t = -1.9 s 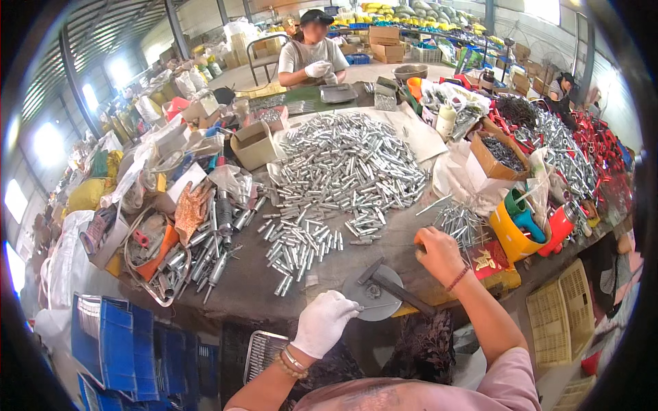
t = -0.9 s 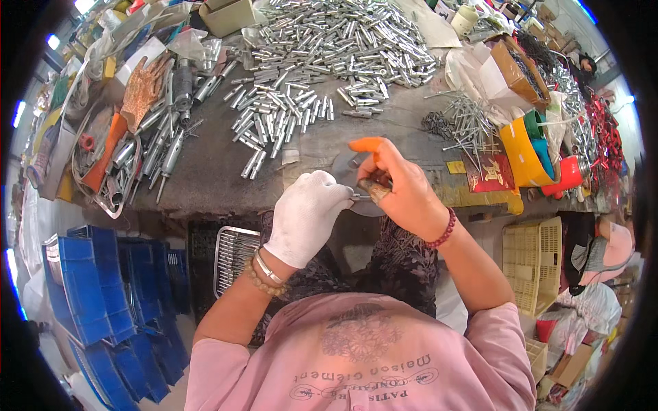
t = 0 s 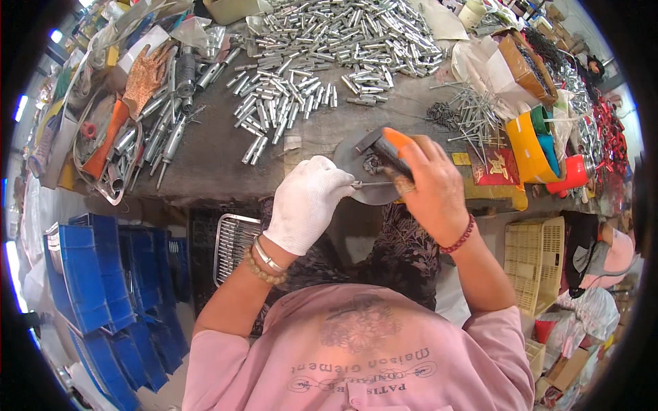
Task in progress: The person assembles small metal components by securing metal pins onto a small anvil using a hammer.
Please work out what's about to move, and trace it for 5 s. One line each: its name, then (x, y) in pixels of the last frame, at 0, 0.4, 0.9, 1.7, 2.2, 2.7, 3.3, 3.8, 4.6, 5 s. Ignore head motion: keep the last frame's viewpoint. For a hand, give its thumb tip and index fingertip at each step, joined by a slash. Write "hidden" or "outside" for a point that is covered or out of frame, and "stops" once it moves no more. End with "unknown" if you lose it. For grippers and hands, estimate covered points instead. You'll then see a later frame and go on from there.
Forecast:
dark-handled hammer: (396, 160) (400, 179) (417, 178) (397, 162) stops
silver metal cylinder: (352, 185) (352, 183) (352, 185) (350, 182) (245, 207) (232, 266) hidden hidden hidden hidden
thin metal pin: (376, 184) (378, 184) (383, 183) (362, 214) (272, 241) hidden hidden hidden hidden hidden
left hand: (345, 191)/(347, 180) (346, 192)/(346, 181) (346, 193)/(347, 182) (341, 199)/(329, 167) (254, 219)/(233, 197) (239, 262)/(227, 259) (227, 263)/(220, 268) (253, 148)/(247, 135) (252, 160)/(240, 135) (258, 155)/(254, 135)
right hand: (401, 174)/(390, 130) (423, 204)/(407, 164) (425, 199)/(417, 163) (372, 242)/(372, 225) (370, 221)/(364, 200) (398, 180)/(389, 165) (376, 203)/(368, 188) (377, 209)/(368, 193) (448, 159)/(447, 149) (403, 191)/(395, 180)

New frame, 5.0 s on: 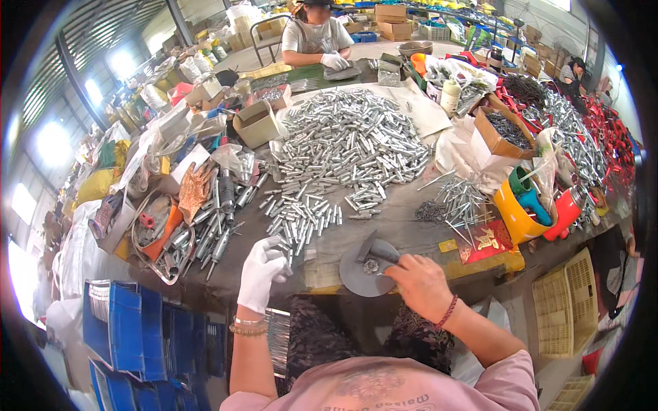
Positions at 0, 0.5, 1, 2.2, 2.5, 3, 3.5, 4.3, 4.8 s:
dark-handled hammer: (392, 259) (392, 259) (392, 259) (392, 259) (392, 259) (392, 259) (392, 259) (395, 252) (389, 287)
silver metal cylinder: (282, 257) (348, 287) (348, 281) (347, 285) (349, 283) (356, 284) (357, 282) (353, 283) (350, 285)
thin metal pin: hidden (369, 285) (369, 278) (377, 281) (379, 278) (371, 282) (375, 282) (383, 283) hidden
left hand: (284, 263)/(281, 248) (349, 291)/(350, 277) (351, 287)/(348, 277) (350, 293)/(349, 286) (353, 290)/(351, 283) (355, 290)/(352, 284) (355, 290)/(351, 282) stops
right hand: (398, 283)/(389, 275) (390, 289)/(381, 285) (389, 281)/(385, 278) (415, 245)/(409, 237) (421, 220)/(418, 218) (383, 273)/(375, 266) (377, 282)/(369, 278) (406, 266)/(394, 244) (404, 297)/(382, 280)

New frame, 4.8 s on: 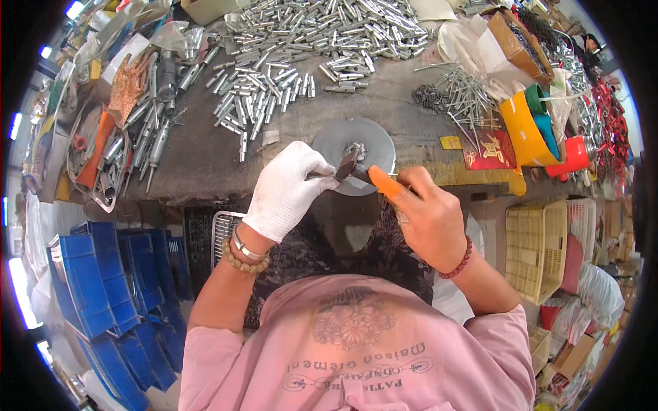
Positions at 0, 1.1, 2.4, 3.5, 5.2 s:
dark-handled hammer: (380, 183) (386, 152) stops
silver metal cylinder: (243, 147) (243, 147) (243, 147) (326, 170) (322, 170)
left hand: (330, 186)/(323, 175) (322, 194)/(305, 162) (200, 244)/(200, 243) (330, 181)/(330, 169) (323, 180)/(321, 172)
right hand: (401, 200)/(375, 173) (356, 238)/(353, 220) (368, 205)/(352, 185) (417, 162)/(412, 145) (420, 106)/(418, 100)

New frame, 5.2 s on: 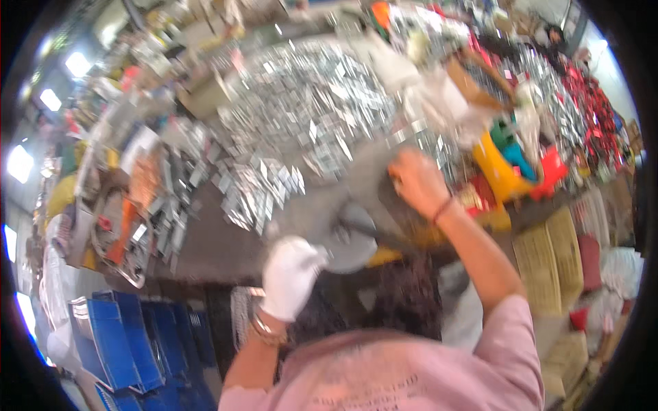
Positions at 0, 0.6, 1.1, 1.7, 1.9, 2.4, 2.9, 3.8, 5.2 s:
dark-handled hammer: (377, 233) (377, 233) (377, 233) (377, 233) (377, 233) (377, 233) (377, 233) (365, 256) (371, 228)
silver metal cylinder: (320, 255) (327, 255) stops
thin metal pin: hidden (354, 252) (351, 251) (346, 251) (344, 251) hidden hidden hidden (344, 280)
left hand: (322, 261)/(320, 256) (329, 263)/(327, 255) (329, 261)/(327, 255) (329, 262)/(328, 260) (329, 261)/(327, 253) (325, 259)/(325, 255) (327, 260)/(327, 250) (328, 261)/(326, 251) (323, 270)/(306, 241)
right hand: (399, 180)/(397, 175) (398, 184)/(397, 178) (396, 184)/(399, 172) (338, 252)/(321, 227) (352, 244)/(336, 219) (338, 250)/(323, 228) (345, 259)/(326, 236) (385, 268)/(361, 248) (360, 298)/(347, 288)

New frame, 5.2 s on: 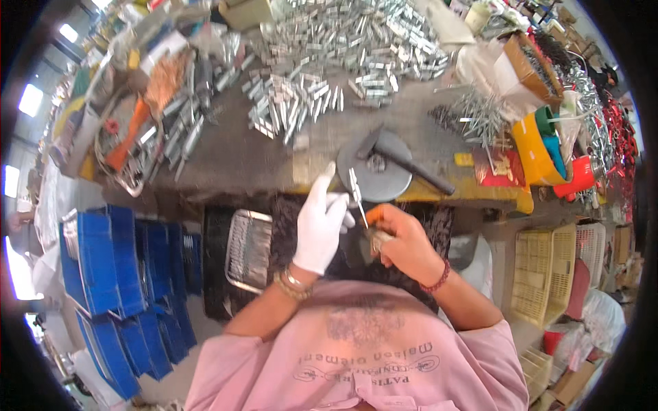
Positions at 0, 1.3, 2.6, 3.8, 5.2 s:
silver metal cylinder: hidden hidden (351, 173) (351, 186) (355, 186)
thin metal pin: hidden hidden (468, 149) (372, 186) hidden
left hand: (342, 200)/(329, 165) (244, 259)/(233, 261) (349, 185)/(353, 170) (350, 196)/(349, 184) (351, 196)/(351, 184)
right hand: (376, 238)/(364, 225) (373, 240)/(355, 214) (475, 159)/(476, 154) (388, 194)/(386, 192) (376, 190)/(374, 181)

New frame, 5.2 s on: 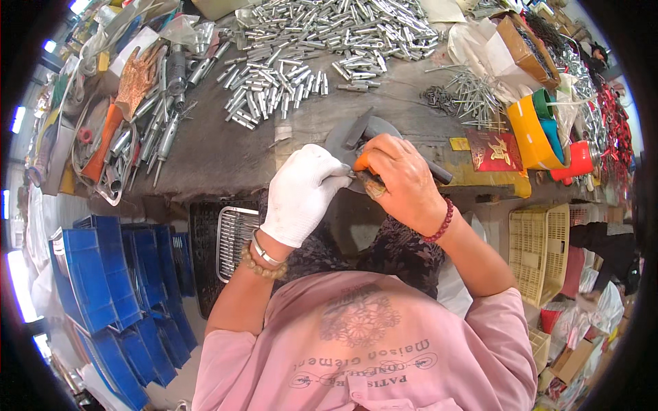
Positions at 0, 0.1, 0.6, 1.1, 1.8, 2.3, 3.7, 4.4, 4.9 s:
dark-handled hammer: (394, 145) (394, 145) (401, 143) (394, 178) (399, 155) stops
silver metal cylinder: (344, 174) (344, 173) (342, 174) (340, 174) (351, 169) (315, 185) hidden hidden hidden
thin metal pin: hidden hidden (381, 171) (375, 182) (367, 199) (330, 219) hidden hidden hidden
silver metal cylinder: hidden hidden hidden hidden hidden hidden (241, 126) (232, 136) (337, 169)
left hand: (341, 184)/(340, 172) (341, 183)/(340, 172) (342, 184)/(339, 173) (342, 186)/(339, 172) (325, 185)/(317, 155) (323, 201)/(297, 170) (242, 138)/(240, 127) (233, 142)/(225, 131) (336, 178)/(340, 165)
right hand: (368, 178)/(366, 168) (367, 176)/(365, 168) (415, 163)/(404, 128) (417, 205)/(394, 172) (377, 224)/(379, 202) (348, 250)/(339, 220) (346, 259)/(332, 239) (466, 107)/(463, 101) (413, 166)/(408, 160)

